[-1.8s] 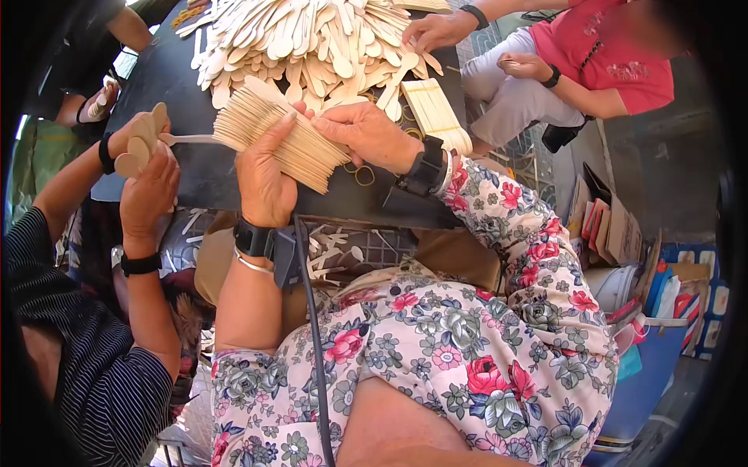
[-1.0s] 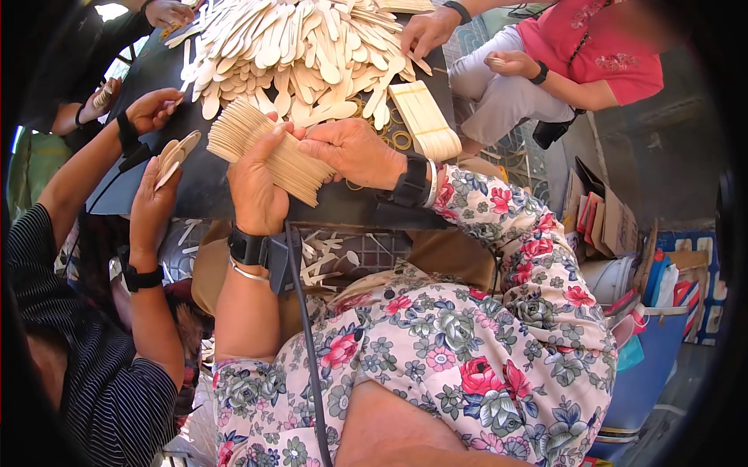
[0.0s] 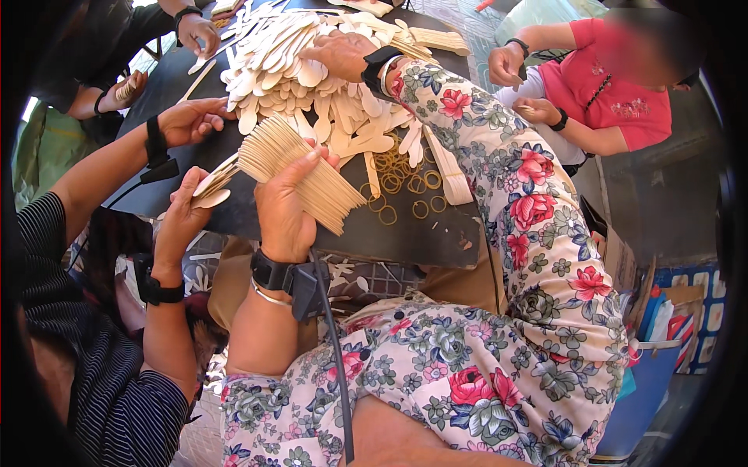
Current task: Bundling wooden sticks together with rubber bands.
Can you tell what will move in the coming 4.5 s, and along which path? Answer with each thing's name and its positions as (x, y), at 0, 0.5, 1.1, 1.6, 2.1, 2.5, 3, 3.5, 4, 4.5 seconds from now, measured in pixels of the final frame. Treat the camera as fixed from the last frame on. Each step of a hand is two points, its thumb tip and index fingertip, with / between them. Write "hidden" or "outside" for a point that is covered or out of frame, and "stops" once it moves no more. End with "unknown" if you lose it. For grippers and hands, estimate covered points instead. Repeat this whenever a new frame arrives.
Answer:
thick stack of wooden spoons: (300, 174) (300, 170) (300, 167) (300, 165) (304, 162) (304, 159) (302, 154) (299, 152) (294, 155) (289, 153)
small handful of wooden spoons: hidden (315, 64) (326, 67) (359, 116) (356, 160) (358, 170) (344, 161) (336, 167) stops
left hand: (314, 157)/(309, 145) (316, 155)/(314, 143) (312, 151)/(309, 137) (312, 148)/(311, 136) (315, 148)/(311, 135) (334, 155)/(318, 136) (338, 150)/(324, 130) (320, 140)/(315, 134) (320, 142)/(315, 138) (312, 141)/(308, 136)
right hand: (332, 62)/(308, 56) (320, 66)/(315, 64) (322, 79)/(333, 73) (346, 113)/(344, 121) (349, 157)/(347, 173) (350, 164)/(344, 183) (338, 188)/(338, 190) (336, 195)/(348, 178) (332, 192)/(341, 189) (334, 188)/(334, 202)

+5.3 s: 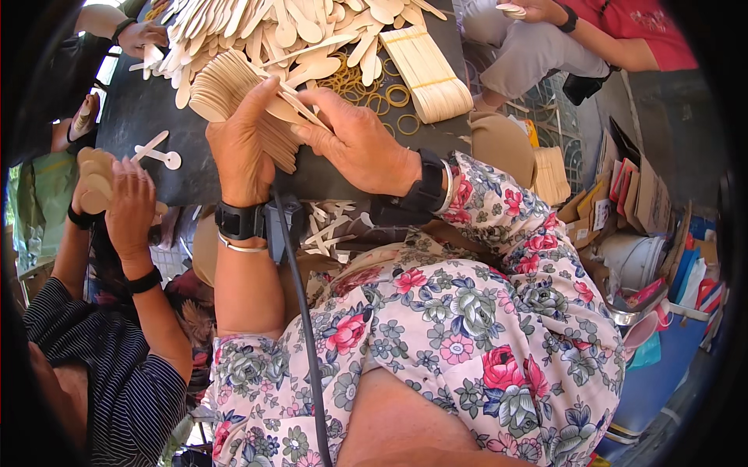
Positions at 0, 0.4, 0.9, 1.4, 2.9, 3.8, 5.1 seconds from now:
thick stack of wooden spoons: (244, 107) (252, 110) (277, 116) (294, 114) (290, 121) (277, 112) (344, 149)
small handful of wooden spoons: (299, 109) (303, 101) (323, 72) (327, 66) (351, 75) (307, 77) hidden
left hand: (271, 85)/(265, 79) (262, 81)/(259, 75) (298, 101)/(300, 88) (316, 102)/(307, 79) (294, 103)/(310, 93) (279, 97)/(291, 82) (368, 149)/(371, 123)
right hand: (298, 128)/(300, 105) (308, 128)/(298, 97) (326, 90)/(326, 101) (332, 78)/(316, 90) (349, 75)/(335, 64) (342, 104)/(333, 95) (319, 123)/(324, 87)

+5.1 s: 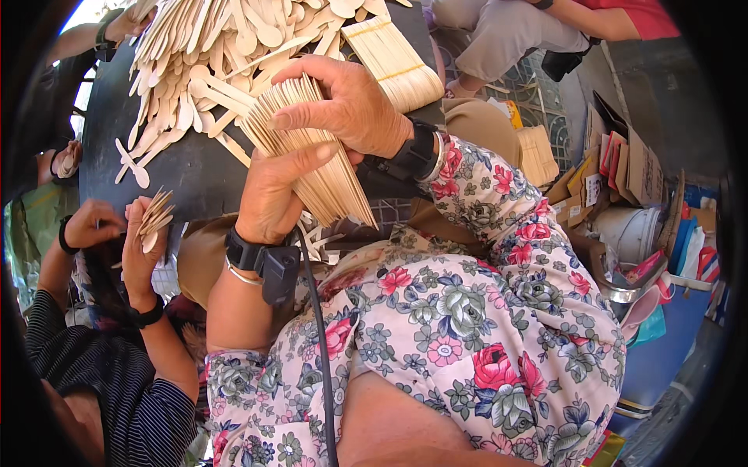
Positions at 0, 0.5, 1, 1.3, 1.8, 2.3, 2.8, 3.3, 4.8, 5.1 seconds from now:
thick stack of wooden spoons: (309, 152) (308, 151) (308, 156) (311, 163) (317, 165) (228, 200) (245, 194) (223, 205) (287, 193) (286, 193)
single wooden stick: (269, 57) (269, 57) (269, 57) (269, 57) (269, 57) (269, 57) (275, 139) (287, 216) hidden hidden
left hand: (332, 149)/(335, 122) (337, 155)/(333, 122) (335, 164)/(339, 135) (337, 168)/(348, 144) (343, 168)/(350, 148) (231, 195)/(233, 174) (251, 185)/(254, 167) (222, 192)/(224, 174) (305, 195)/(300, 168) (305, 193)/(301, 168)
right hand: (280, 129)/(282, 91) (283, 139)/(278, 95) (292, 158)/(266, 109) (298, 166)/(276, 122) (299, 166)/(278, 124) (301, 42)/(305, 26) (317, 32)/(313, 29) (339, 176)/(347, 167) (323, 161)/(319, 169) (322, 167)/(316, 170)

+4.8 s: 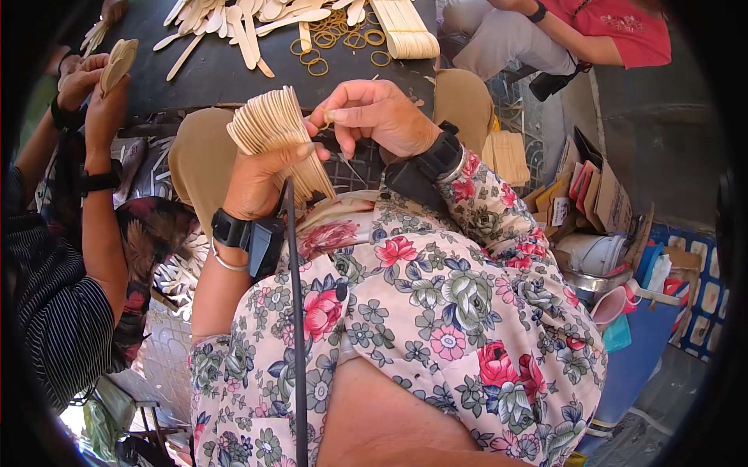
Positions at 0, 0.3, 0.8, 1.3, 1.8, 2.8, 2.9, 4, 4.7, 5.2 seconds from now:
thick stack of wooden spoons: (283, 142) (281, 142) (279, 141) (277, 136) (279, 116) (278, 111) (278, 111) (282, 90) (269, 101) (277, 110)
yellow rubber band: (326, 120) (315, 123) (314, 136) (318, 156) hidden hidden hidden hidden (288, 87) (293, 96)
left hand: (306, 147)/(303, 119) (305, 146)/(304, 120) (306, 145)/(306, 124) (303, 147)/(298, 121) (279, 117)/(277, 89) (283, 111)/(287, 74) (283, 110)/(284, 75) (295, 125)/(293, 103) (268, 107)/(268, 90) (273, 115)/(275, 92)
right hand: (337, 113)/(327, 123) (330, 121)/(321, 125) (334, 125)/(323, 135) (340, 175)/(325, 161) (300, 159)/(296, 60) (301, 142)/(300, 84) (300, 144)/(301, 87) (276, 189)/(265, 185) (307, 76)/(283, 74) (318, 77)/(289, 77)

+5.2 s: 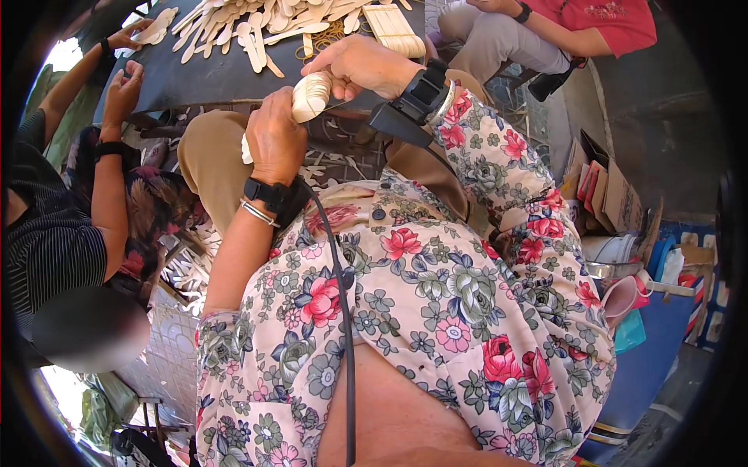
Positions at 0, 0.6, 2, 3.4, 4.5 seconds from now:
thick stack of wooden spoons: (294, 109) (306, 111) (229, 152) (224, 182) (236, 146)
yellow rubber band: (310, 96) (311, 135) hidden hidden (236, 128)
left hand: (291, 113)/(293, 92) (312, 122)/(307, 103) (233, 147)/(226, 132) (199, 162)/(188, 155) (205, 157)/(224, 166)
right hand: (333, 77)/(305, 77) (329, 112)/(316, 116) (269, 187)/(258, 176) (268, 203)/(251, 187) (258, 122)/(251, 126)

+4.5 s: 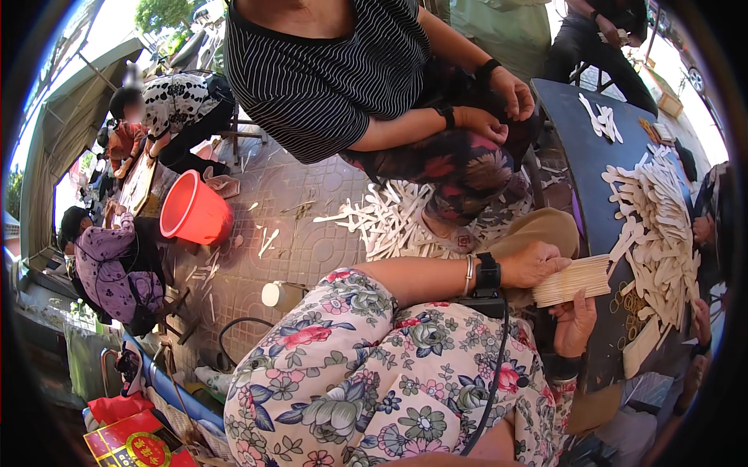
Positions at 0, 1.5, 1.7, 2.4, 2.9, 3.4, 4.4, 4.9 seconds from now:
thick stack of wooden spoons: (572, 280) (632, 314) (632, 320) (635, 334) (634, 331) (635, 332) (650, 335) (625, 309)
yellow rubber band: (583, 278) (617, 321) (619, 326) hidden hidden hidden (635, 346) (617, 318)
left hand: (568, 263)/(558, 273) (608, 314)/(613, 311) (608, 319)/(615, 314) (631, 340)/(641, 330) (632, 348)/(640, 336) (635, 344)/(643, 330) (651, 292)/(658, 276) (630, 272)/(636, 252)
right hand: (587, 293)/(582, 284) (605, 330)/(616, 323) (606, 335)/(621, 324) (601, 332)/(613, 325) (599, 326)/(611, 320) (600, 325)/(613, 317) unknown

